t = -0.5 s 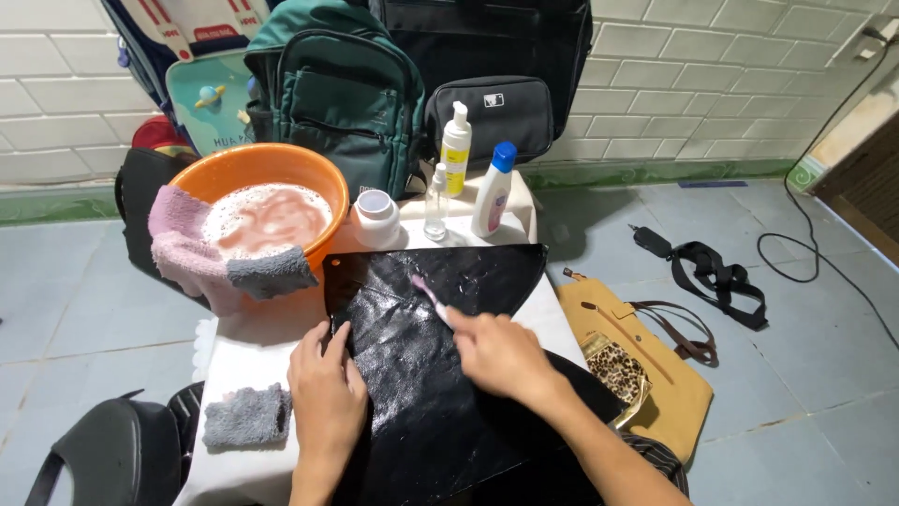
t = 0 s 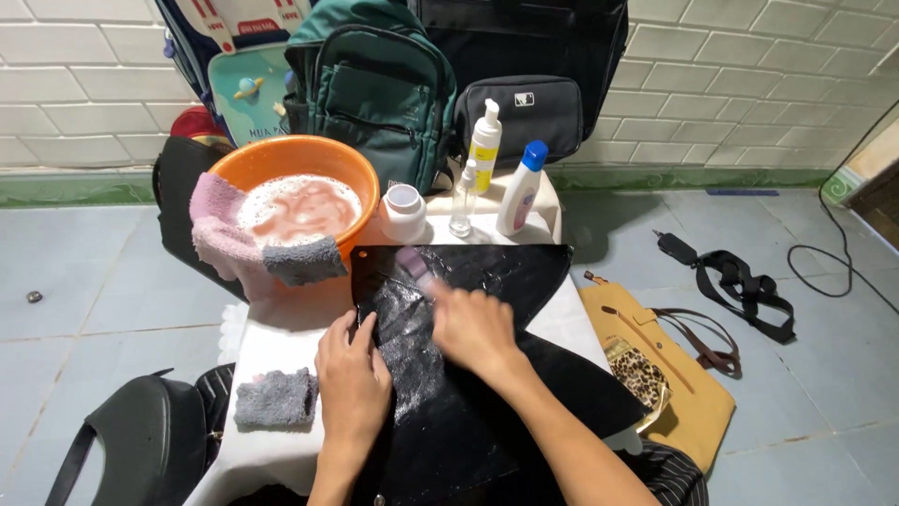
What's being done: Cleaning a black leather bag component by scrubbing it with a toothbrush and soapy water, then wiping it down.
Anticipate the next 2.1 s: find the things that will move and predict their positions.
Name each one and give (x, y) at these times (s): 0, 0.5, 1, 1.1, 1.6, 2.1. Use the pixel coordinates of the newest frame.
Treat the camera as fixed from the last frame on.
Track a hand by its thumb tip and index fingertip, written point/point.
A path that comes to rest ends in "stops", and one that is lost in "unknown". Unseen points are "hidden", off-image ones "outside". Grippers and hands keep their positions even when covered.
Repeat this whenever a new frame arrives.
pink and white toothbrush: (426, 280) (409, 271) (429, 329) (408, 357) (421, 361) (428, 399)
left hand: (373, 355)/(369, 319) (371, 356)/(368, 321) (362, 352)/(362, 327) (363, 356)/(359, 318) outside outside/(397, 474)
right hand: (447, 311)/(438, 297) (427, 310)/(425, 284) (473, 369)/(452, 338) (457, 412)/(425, 364) (472, 418)/(443, 370) (487, 457)/(458, 408)

